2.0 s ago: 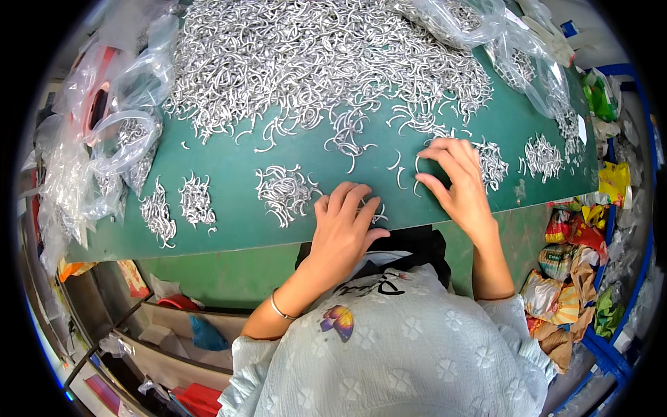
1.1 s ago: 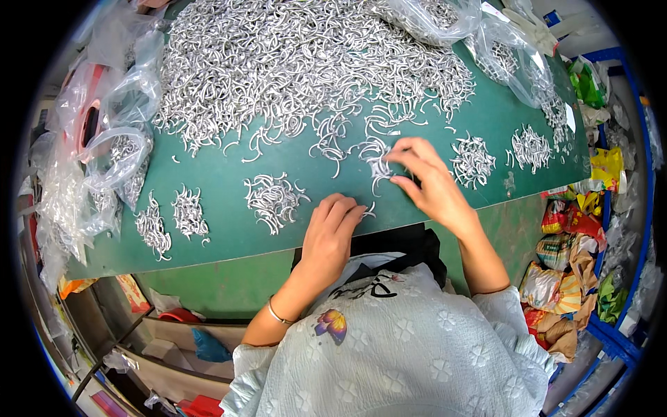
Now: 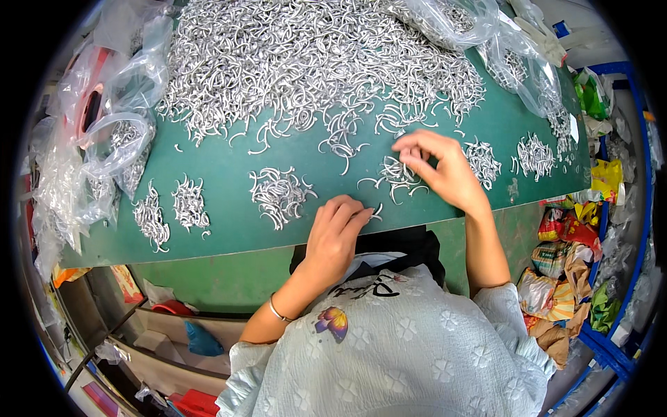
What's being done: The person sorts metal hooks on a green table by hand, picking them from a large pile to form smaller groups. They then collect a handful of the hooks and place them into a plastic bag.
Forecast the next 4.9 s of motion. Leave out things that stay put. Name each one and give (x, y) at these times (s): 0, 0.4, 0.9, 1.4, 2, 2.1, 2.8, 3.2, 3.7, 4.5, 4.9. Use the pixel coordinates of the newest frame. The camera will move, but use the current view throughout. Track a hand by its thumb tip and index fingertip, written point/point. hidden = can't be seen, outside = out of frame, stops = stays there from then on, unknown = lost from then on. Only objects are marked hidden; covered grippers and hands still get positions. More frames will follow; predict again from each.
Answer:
bunch of curved metal hooks: (396, 174) (396, 174) (396, 174) (396, 174) (396, 174) (396, 174) (398, 168) (405, 163) (410, 164) (414, 160) (401, 177)
right hand: (401, 160)/(398, 150) (392, 152)/(391, 141) (400, 142)/(398, 115) (430, 137)/(432, 123) (416, 160)/(414, 142) (427, 151)/(424, 133) (409, 161)/(411, 152) (428, 146)/(433, 129) (424, 148)/(426, 144) (427, 161)/(431, 145) (411, 183)/(412, 171)

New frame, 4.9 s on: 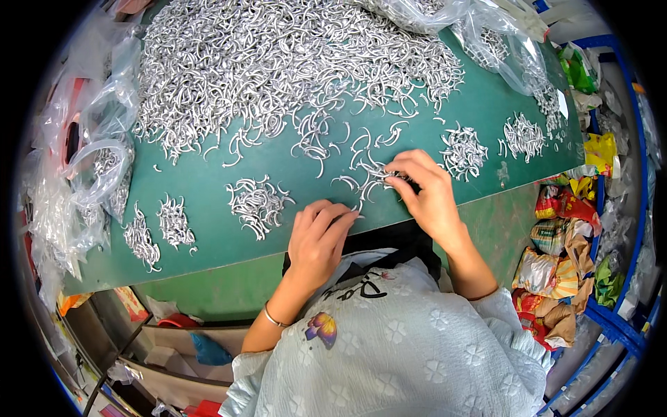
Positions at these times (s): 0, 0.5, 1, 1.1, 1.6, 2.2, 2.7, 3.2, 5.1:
right hand: (391, 178)/(391, 166) (415, 159)/(413, 142) (414, 151)/(412, 150) (416, 151)/(413, 148) (428, 150)/(427, 137) (403, 161)/(403, 156) (447, 154)/(445, 143) (416, 168)/(417, 164) (362, 140)/(363, 132)

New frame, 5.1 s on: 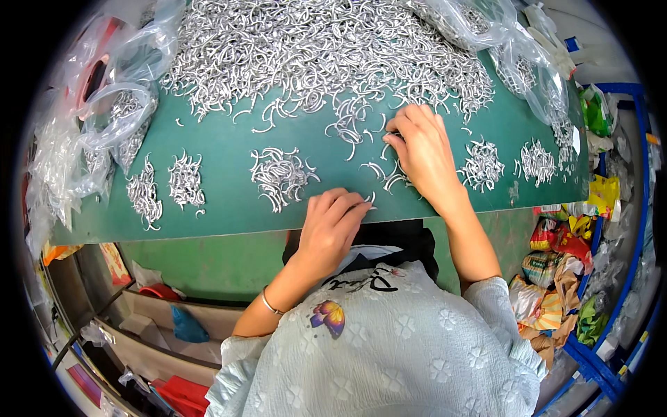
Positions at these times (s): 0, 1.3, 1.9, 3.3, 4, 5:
bunch of curved metal hooks: (392, 167) (392, 167) (392, 167) (402, 160) (410, 157) (410, 157)
small bunch of curved metal hooks: (370, 201) (366, 196) (366, 195) (364, 199) (353, 224) (503, 199)
left hand: (356, 221)/(366, 203) (359, 221)/(372, 206) (364, 213)/(369, 192) (363, 212)/(365, 189) (344, 202)/(377, 208) (482, 210)/(508, 189)
right hand: (391, 135)/(394, 127) (386, 134)/(389, 129) (397, 148)/(398, 141) (393, 174)/(390, 158) (372, 235)/(364, 222) (499, 171)/(497, 166)

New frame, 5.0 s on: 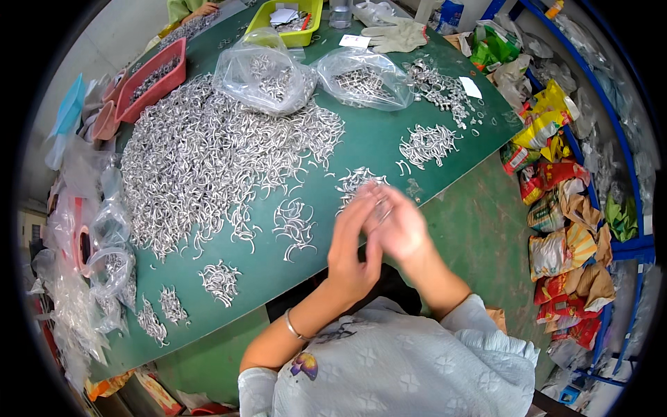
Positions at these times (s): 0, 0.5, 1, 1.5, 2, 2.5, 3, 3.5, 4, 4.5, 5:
bunch of curved metal hooks: (294, 226) (294, 226) (296, 232) (285, 242) (279, 250) (279, 250) (279, 250) (279, 250) (279, 250) (285, 253) (292, 256)
small bunch of curved metal hooks: (381, 210) (431, 140) hidden hidden hidden hidden hidden hidden hidden hidden hidden
left hand: (366, 232)/(366, 202) (285, 249)/(277, 227) (302, 260)/(297, 239) (300, 272)/(296, 253) (286, 268)/(281, 253) (293, 269)/(285, 252) (298, 267)/(291, 247) (282, 244)/(284, 222) (309, 282)/(333, 276) (301, 263)/(339, 254) (299, 264)/(338, 254)
right hand: (386, 183)/(378, 181) (424, 133)/(424, 128) (318, 241)/(306, 224) (311, 226)/(304, 216) (301, 219)/(297, 213) (311, 221)/(310, 212) (307, 222)/(300, 211) (351, 182)/(346, 174) (317, 245)/(309, 234) (315, 237)/(302, 233) (314, 262)/(293, 249)

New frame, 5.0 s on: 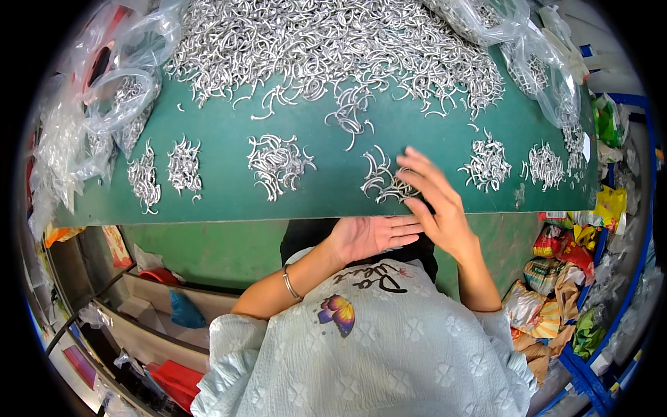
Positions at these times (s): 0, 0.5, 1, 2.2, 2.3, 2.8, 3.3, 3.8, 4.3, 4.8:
bunch of curved metal hooks: (389, 179) (391, 181) (391, 181) (391, 181) (391, 181) (391, 181) (379, 191) (389, 221) (304, 245) (257, 205)
left hand: (371, 186)/(414, 199) (376, 184)/(418, 200) (376, 185)/(415, 197) (374, 185)/(419, 204) (369, 184)/(415, 203) (369, 185)/(415, 205) (364, 179)/(417, 193) (397, 190)/(426, 202) (301, 224)/(322, 232) (218, 184)/(261, 151)
right hand: (403, 198)/(393, 172) (408, 179)/(403, 168) (412, 192)/(415, 182) (410, 153)/(414, 148) (458, 147)/(461, 142) (469, 167)/(471, 147) (382, 213)/(365, 173) (388, 244)/(382, 237) (413, 186)/(404, 188) (382, 187)/(374, 187)

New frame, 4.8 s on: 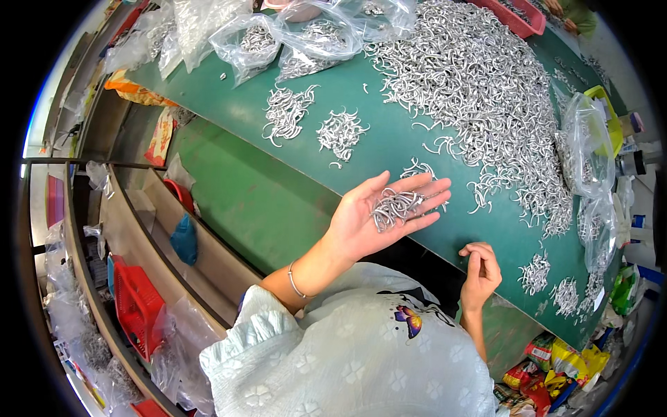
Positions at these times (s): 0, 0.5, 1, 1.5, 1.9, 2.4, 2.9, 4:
bunch of curved metal hooks: (397, 207) (417, 217) (428, 214) (432, 211) (463, 214) (465, 218) (469, 218) (463, 211)
left hand: (385, 171)/(430, 175) (410, 179)/(451, 186) (423, 183)/(463, 182) (431, 188)/(462, 173) (434, 171)/(454, 154) (428, 170)/(460, 156) (429, 171)/(461, 155) (453, 181)/(476, 171)
right hand: (470, 251)/(466, 247) (442, 223)/(444, 209) (467, 209)/(469, 207) (463, 226)/(469, 194) (502, 212)/(483, 178) (515, 223)/(499, 182) (522, 232)/(506, 184) (521, 239)/(508, 177)

